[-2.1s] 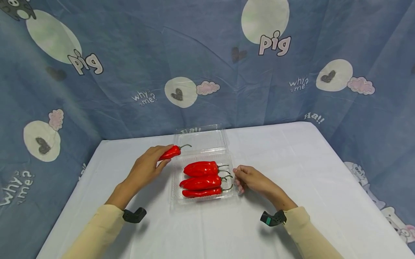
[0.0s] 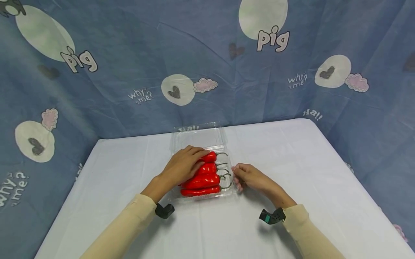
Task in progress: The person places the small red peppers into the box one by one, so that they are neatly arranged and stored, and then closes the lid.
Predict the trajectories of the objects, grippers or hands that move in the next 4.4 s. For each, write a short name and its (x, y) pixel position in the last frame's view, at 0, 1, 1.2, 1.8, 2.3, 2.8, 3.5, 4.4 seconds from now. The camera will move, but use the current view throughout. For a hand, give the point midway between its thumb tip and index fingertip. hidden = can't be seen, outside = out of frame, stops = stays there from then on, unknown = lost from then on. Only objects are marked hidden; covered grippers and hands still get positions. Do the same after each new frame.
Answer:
clear plastic box's hinged lid: (198, 137) (198, 137) (198, 137) (198, 137) (196, 139) (197, 139) (196, 133) (192, 126)
left hand: (200, 158) (179, 144) (170, 137) (162, 137) (165, 138) (167, 140) (165, 134) (159, 138)
right hand: (227, 173) (228, 173) (229, 173) (227, 192) stops

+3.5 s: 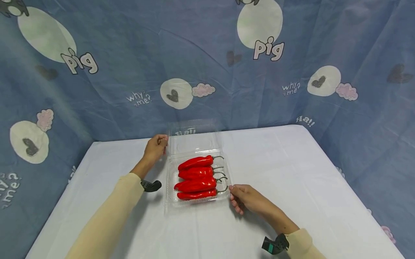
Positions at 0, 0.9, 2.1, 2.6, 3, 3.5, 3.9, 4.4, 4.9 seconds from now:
clear plastic box's hinged lid: (194, 136) (190, 129) (199, 165) (199, 173) (199, 176) stops
left hand: (162, 137) (157, 141) (157, 171) (158, 174) (158, 175) (158, 173) (154, 184) (162, 200) (160, 202)

